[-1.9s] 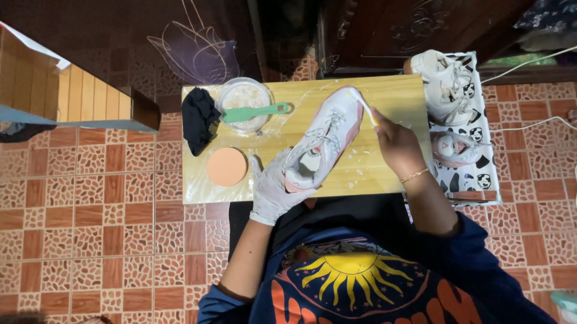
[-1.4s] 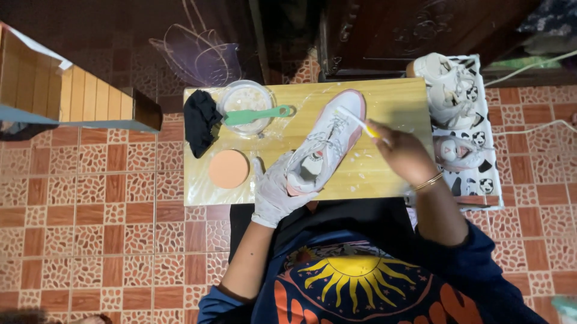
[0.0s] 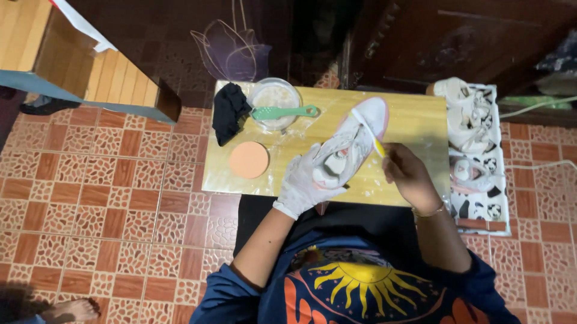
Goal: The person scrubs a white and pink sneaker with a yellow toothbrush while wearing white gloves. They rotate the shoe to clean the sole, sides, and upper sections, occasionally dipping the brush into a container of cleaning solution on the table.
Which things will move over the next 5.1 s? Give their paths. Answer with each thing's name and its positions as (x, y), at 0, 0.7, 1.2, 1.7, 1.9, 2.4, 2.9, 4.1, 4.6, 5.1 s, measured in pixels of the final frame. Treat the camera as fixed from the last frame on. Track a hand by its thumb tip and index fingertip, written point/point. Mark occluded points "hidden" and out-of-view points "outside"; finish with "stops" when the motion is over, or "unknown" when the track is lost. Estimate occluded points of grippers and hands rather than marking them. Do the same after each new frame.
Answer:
white and pink sneaker: (350, 144) (378, 133) stops
yellow and white toothbrush: (375, 140) (352, 181) (358, 178) (362, 173) (379, 171) (377, 170) (342, 179) (336, 193) (353, 180) (347, 190)
left hand: (345, 196)/(319, 145) (304, 162)/(304, 153) (348, 168)/(338, 174) (333, 157)/(330, 148) (351, 167)/(350, 140) (343, 167)/(349, 174) (321, 140)/(341, 134) (283, 137)/(339, 148) (283, 137)/(335, 144) (279, 142)/(338, 145)
right hand: (387, 159)/(381, 147) (362, 201)/(360, 178) (365, 198)/(366, 177) (369, 196)/(370, 175) (383, 194)/(388, 172) (380, 194)/(386, 172) (350, 197)/(343, 177) (347, 214)/(341, 202) (359, 196)/(353, 176) (354, 207)/(347, 190)

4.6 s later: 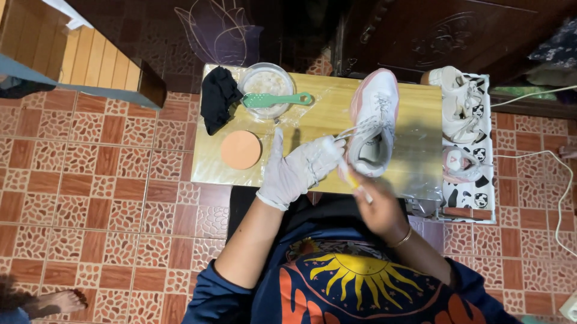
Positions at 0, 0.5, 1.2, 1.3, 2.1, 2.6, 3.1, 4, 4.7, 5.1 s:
yellow and white toothbrush: (348, 173) (342, 182) (320, 205) (327, 199) (327, 198) (352, 173) (363, 170) (386, 150) (361, 170) (368, 165)
left hand: (276, 127)/(330, 135) (272, 132)/(333, 137) (312, 134)/(339, 126) (307, 133)/(335, 125) (295, 129)/(338, 130) (298, 137)/(330, 136) (296, 149)/(321, 146) (288, 149)/(306, 144) (292, 158)/(296, 148) (287, 157)/(290, 146)
right hand: (354, 189)/(348, 168) (349, 200)/(341, 182) (339, 222)/(324, 206) (340, 217)/(333, 204) (340, 216)/(333, 206) (356, 192)/(354, 178) (374, 193)/(367, 172) (394, 169)/(387, 149) (369, 192)/(364, 173) (375, 188)/(369, 167)

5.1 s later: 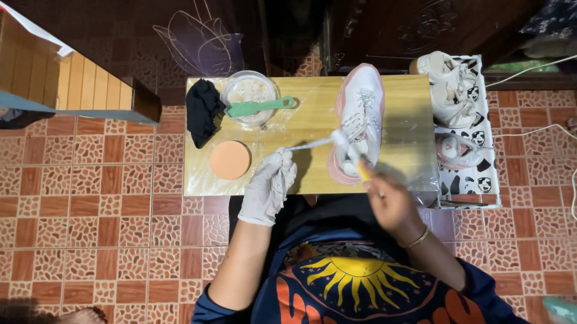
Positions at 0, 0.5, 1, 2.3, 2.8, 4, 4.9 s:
white and pink sneaker: (359, 122) (359, 122) (359, 122) (359, 122) (356, 125) (341, 126) (339, 132)
yellow and white toothbrush: (358, 163) (350, 162) (347, 153) (418, 139) (413, 146) (349, 161) (360, 143)
left hand: (278, 162)/(281, 150) (271, 159)/(271, 150) (276, 162)/(273, 154) (362, 199)/(361, 164) (355, 178)/(334, 133) (309, 160)/(299, 146) (299, 142)/(287, 123)
right hand: (367, 186)/(359, 165) (361, 181)/(352, 157) (359, 178)/(349, 152) (429, 162)/(422, 137) (414, 167)/(417, 145) (365, 179)/(356, 166) (368, 161)/(366, 157)

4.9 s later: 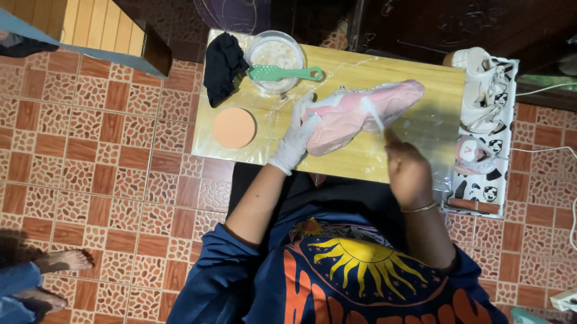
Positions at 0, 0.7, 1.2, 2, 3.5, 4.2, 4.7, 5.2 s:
white and pink sneaker: (361, 113) (367, 108) (365, 110) (362, 109) (365, 111) (377, 127) (373, 120) (370, 122)
yellow and white toothbrush: (382, 128) (358, 145) (384, 140) (358, 145) (444, 101) (419, 141) (374, 142) (417, 130)
left hand: (319, 117)/(309, 94) (345, 164)/(323, 101) (345, 161)/(320, 101) (312, 127)/(278, 91) (343, 152)/(330, 107) (332, 106)/(347, 122) (313, 111)/(341, 122) (321, 108)/(343, 123)
right hand: (387, 148)/(385, 144) (369, 167)/(368, 160) (393, 160)/(390, 151) (370, 164)/(363, 145) (447, 121)/(442, 105) (421, 152)/(423, 136) (377, 161)/(377, 142) (415, 147)/(421, 125)

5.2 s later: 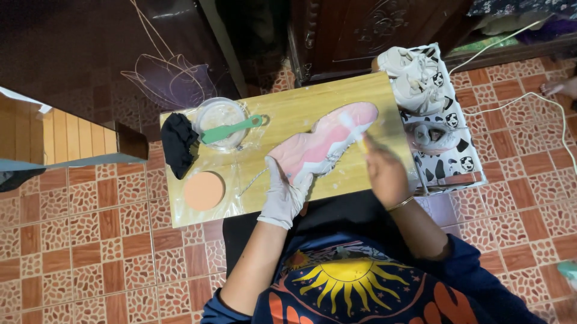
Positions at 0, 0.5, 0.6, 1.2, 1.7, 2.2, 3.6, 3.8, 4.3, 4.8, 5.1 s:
yellow and white toothbrush: (360, 139) (344, 141) (324, 155) (304, 164) (318, 152) (313, 145) (375, 133) (377, 137) (349, 151) (353, 137) (358, 126)
left hand: (270, 149)/(300, 153) (288, 157)/(295, 159) (293, 159)/(296, 159) (301, 162)/(298, 159) (301, 165)/(297, 166) (301, 163)/(298, 164) (290, 156)/(291, 154) (298, 166)/(287, 155) (311, 188)/(285, 150) (304, 189)/(275, 148) (306, 187)/(276, 145)
right hand: (365, 153)/(360, 133) (347, 156)/(344, 150) (331, 170)/(326, 159) (318, 171)/(303, 156) (330, 164)/(323, 150) (328, 157)/(314, 140) (378, 148)/(378, 129) (384, 147)/(383, 130) (359, 162)/(353, 148) (358, 149)/(356, 139) (366, 137)/(361, 119)

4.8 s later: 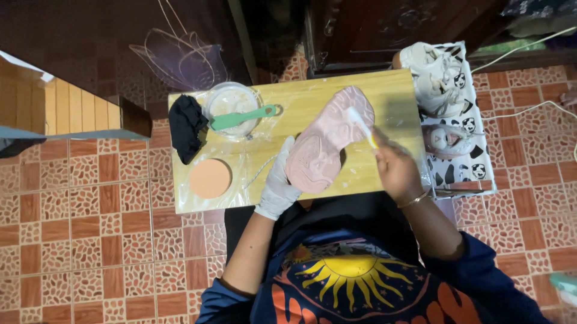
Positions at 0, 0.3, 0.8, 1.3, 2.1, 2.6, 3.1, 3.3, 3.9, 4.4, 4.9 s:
white and pink sneaker: (329, 139) (329, 136) (326, 136) (329, 134) (326, 137) (324, 134) (323, 136) (324, 133) (324, 135) (324, 145) (329, 153)
yellow and white toothbrush: (369, 135) (376, 125) (348, 129) (364, 116) (373, 149) (341, 168) (330, 159) (313, 174) (340, 177) (346, 178) (343, 183)
left hand: (314, 185)/(287, 140) (316, 183)/(288, 138) (288, 137)/(305, 133) (310, 178)/(283, 136) (316, 186)/(288, 141) (284, 135)/(305, 132) (284, 136)/(306, 136) (292, 136)/(320, 137) (314, 179)/(287, 140) (287, 177)/(284, 138) (284, 163)/(298, 146)
right hand: (372, 148)/(372, 138) (383, 137)/(380, 117) (356, 145)/(350, 127) (374, 130)/(364, 110) (372, 157)/(369, 150) (354, 184)/(346, 169) (347, 176)/(340, 167) (330, 187)/(316, 170) (354, 194)/(345, 180) (351, 187)/(341, 169) (353, 199)/(348, 195)

